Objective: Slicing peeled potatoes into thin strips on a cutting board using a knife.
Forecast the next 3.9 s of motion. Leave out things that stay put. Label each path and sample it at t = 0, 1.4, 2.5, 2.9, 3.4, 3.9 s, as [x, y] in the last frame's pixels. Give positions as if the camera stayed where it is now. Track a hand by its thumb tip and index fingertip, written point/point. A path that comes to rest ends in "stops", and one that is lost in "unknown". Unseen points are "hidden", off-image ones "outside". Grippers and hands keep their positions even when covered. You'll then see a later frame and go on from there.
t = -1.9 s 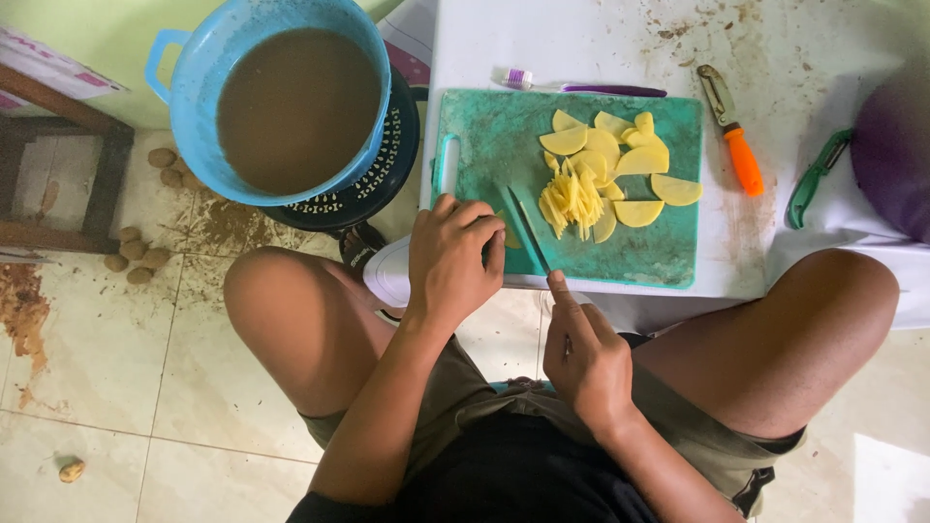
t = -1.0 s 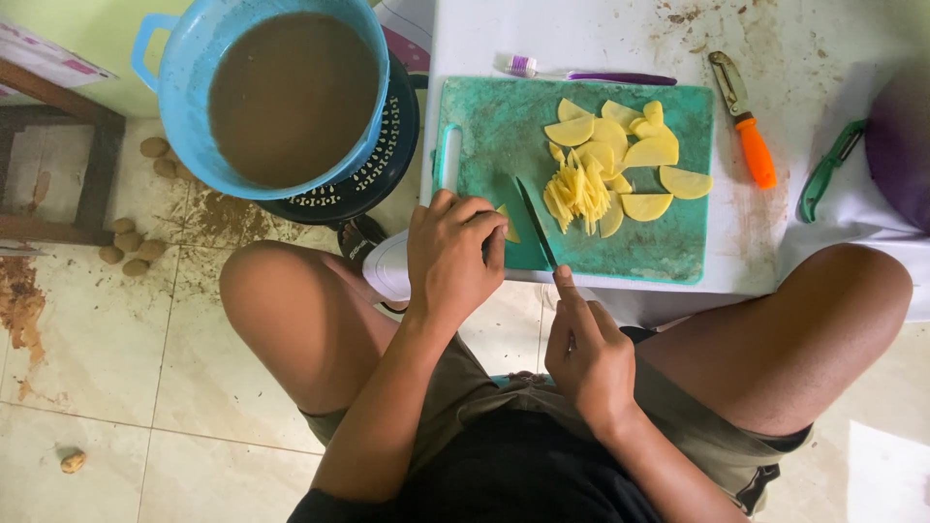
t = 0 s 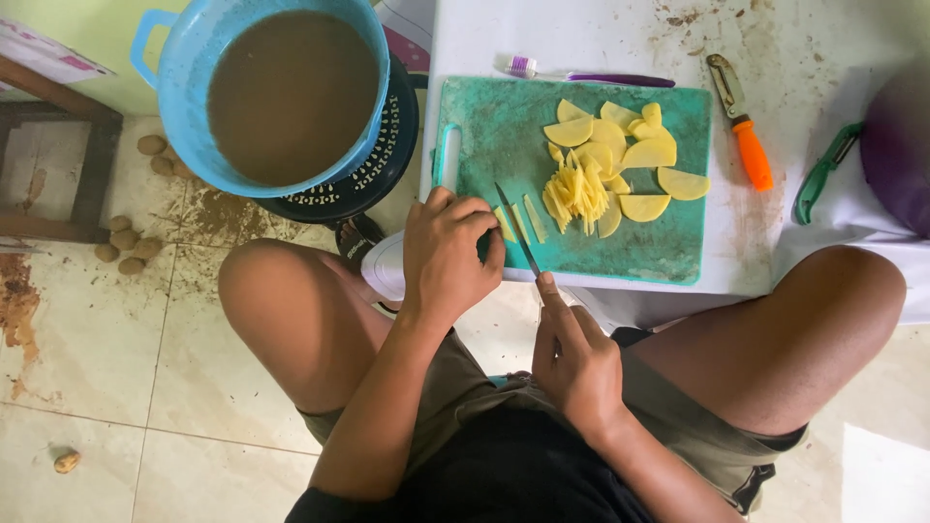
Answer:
black-handled kitchen knife: [532, 259] [527, 254] [596, 271] [542, 238] [738, 181] [788, 200]
half-round potato slice: [501, 224] [532, 221] [532, 221] [532, 221] [532, 221] hidden
left hand: [495, 230]/[497, 227] [491, 228]/[494, 228] [503, 213]/[498, 204] [485, 222]/[482, 209] [536, 227]/[541, 214] [650, 164]/[674, 169]
right hand: [554, 308]/[539, 266] [554, 302]/[537, 259] [621, 320]/[622, 280] [568, 275]/[567, 243] [761, 222]/[760, 201] [810, 238]/[800, 220]

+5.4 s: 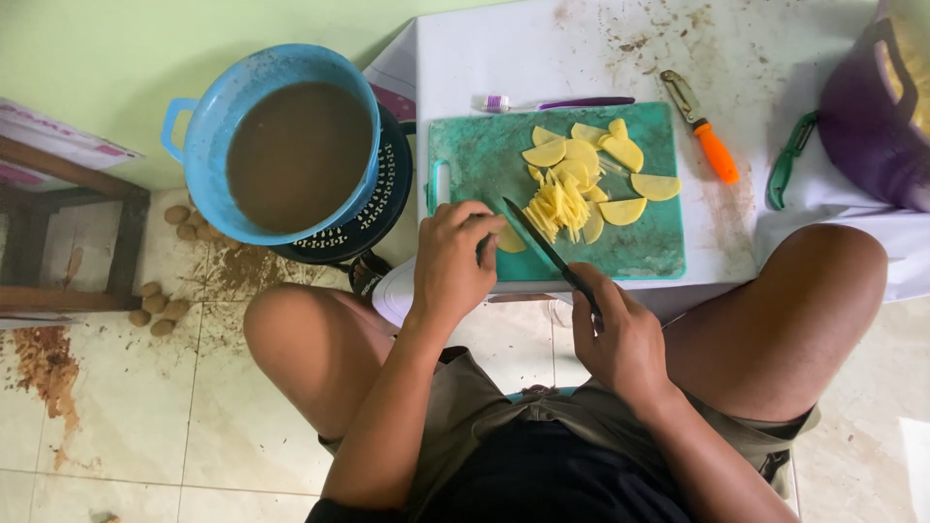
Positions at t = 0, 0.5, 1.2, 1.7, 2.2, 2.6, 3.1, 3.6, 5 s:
black-handled kitchen knife: [559, 263] [532, 267] [533, 268] [537, 270] [528, 268] [538, 272] [530, 275] [541, 269] [524, 275]
left hand: [492, 235]/[504, 224] [497, 242]/[500, 234] [501, 240]/[504, 236] [499, 243]/[502, 237] [498, 244]/[501, 239] [497, 245]/[497, 242] [496, 244]/[497, 241] [495, 245]/[498, 241] [493, 248]/[492, 249]
right hand: [582, 292]/[568, 261] [561, 309]/[544, 272] [563, 313]/[544, 271] [565, 312]/[548, 276] [557, 312]/[540, 270] [563, 316]/[550, 280] [556, 321]/[541, 282] [565, 314]/[550, 276] [552, 325]/[535, 278]

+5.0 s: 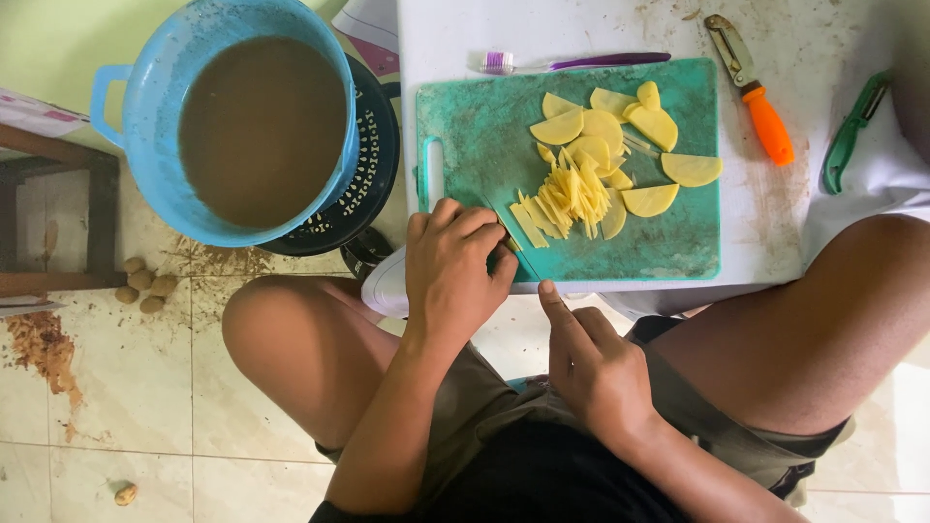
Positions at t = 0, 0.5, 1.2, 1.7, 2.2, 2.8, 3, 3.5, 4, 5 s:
black-handled kitchen knife: [535, 275] [542, 267] [530, 265] [531, 275] [538, 265] [521, 264] [551, 269] [559, 253] [586, 252] [691, 219]
half-round potato slice: [557, 128] [557, 128] [557, 128] [557, 128] [557, 128] [557, 128] [557, 128] [557, 128] [557, 128] [556, 107]
left hand: [499, 245]/[498, 247] [494, 246]/[496, 247] [495, 245]/[496, 248] [494, 245]/[495, 246] [488, 246]/[494, 242] [487, 243]/[490, 238] [492, 238]/[492, 235] [532, 222]/[533, 215] [561, 178]/[532, 180] [546, 132]/[563, 94]
right hand: [567, 331]/[548, 282] [572, 322]/[555, 278] [560, 318]/[543, 272] [562, 332]/[545, 281] [569, 319]/[549, 273] [556, 310]/[526, 270] [591, 310]/[562, 279] [594, 284]/[562, 263] [627, 287]/[598, 267] [700, 257]/[713, 220]

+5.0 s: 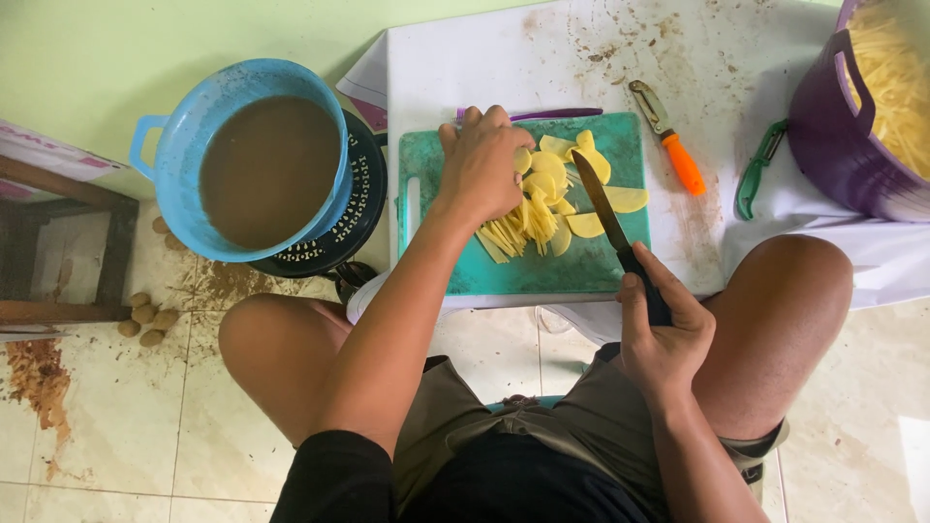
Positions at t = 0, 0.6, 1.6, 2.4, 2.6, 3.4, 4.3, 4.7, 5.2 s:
black-handled kitchen knife: [620, 244] [565, 255] [495, 285] [491, 290] [485, 279] [489, 289] stops
half-round potato slice: [520, 160] [415, 242] [454, 261] [460, 264] stops
left hand: [512, 179]/[525, 150] [414, 247]/[416, 234] [441, 279]/[447, 266] [439, 274]/[455, 264] [447, 271]/[460, 262] [442, 270]/[453, 264] [448, 269]/[455, 270] stops
right hand: [631, 275]/[637, 244] [585, 289]/[580, 258] [526, 330]/[508, 292] [528, 336]/[503, 296] [521, 321]/[486, 287] [525, 335]/[499, 294] [522, 320]/[487, 284] [524, 328]/[487, 294] [529, 324]/[492, 287]

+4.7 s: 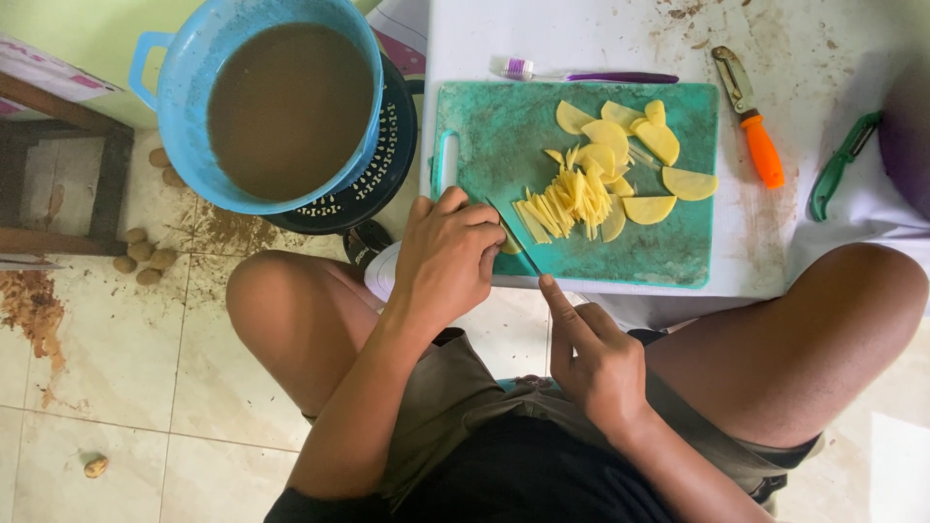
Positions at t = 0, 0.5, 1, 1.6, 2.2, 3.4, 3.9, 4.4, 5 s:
black-handled kitchen knife: [535, 269] [540, 264] [531, 269] [533, 270] [533, 269] [520, 265] [574, 246] [713, 225] [708, 225]
left hand: [493, 246]/[499, 247] [493, 244]/[499, 248] [493, 244]/[499, 248] [490, 243]/[499, 247] [491, 244]/[497, 248] [489, 243]/[489, 241] [499, 237]/[495, 238] [553, 184]/[553, 181] [600, 141]/[607, 141]
right hand: [572, 314]/[539, 275] [578, 309]/[545, 268] [571, 315]/[536, 275] [570, 313]/[538, 275] [572, 312]/[538, 275] [562, 307]/[526, 271] [595, 287]/[588, 252] [718, 267]/[738, 227] [714, 266]/[728, 230]

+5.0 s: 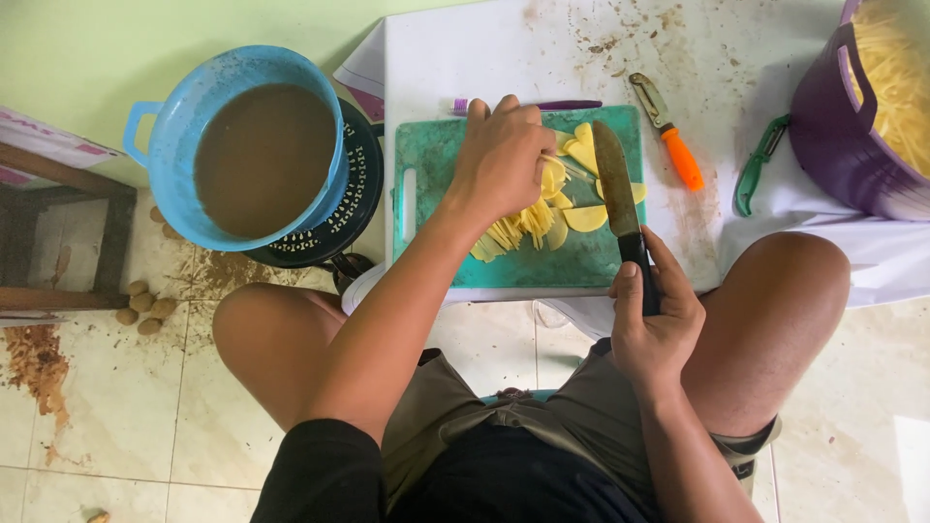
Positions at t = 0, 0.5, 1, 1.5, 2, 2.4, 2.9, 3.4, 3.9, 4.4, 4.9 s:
black-handled kitchen knife: [626, 227] [511, 282] [483, 280] [475, 280] [473, 281] [483, 274] [466, 281] [479, 272] [456, 277] [464, 283] [469, 275]
half-round potato slice: [554, 164] [423, 206] [439, 249] [440, 252] [442, 257] [441, 250] [438, 255] [438, 254] [435, 256] [427, 255] hidden
left hand: [537, 161]/[543, 160] [423, 216]/[419, 196] [424, 250]/[424, 242] [430, 261]/[437, 255] [430, 263]/[438, 254] [428, 264]/[436, 264] [431, 261]/[437, 261] [425, 261]/[433, 262] [427, 259]/[433, 261] [421, 262]/[420, 259] [421, 260]/[421, 260]
right hand: [635, 263]/[644, 230] [533, 311]/[518, 280] [521, 316]/[491, 288] [510, 314]/[481, 285] [513, 314]/[480, 287] [519, 308]/[488, 279] [506, 314]/[471, 286] [514, 307]/[484, 275] [497, 312]/[458, 282] [502, 328]/[473, 289] [505, 311]/[475, 281]

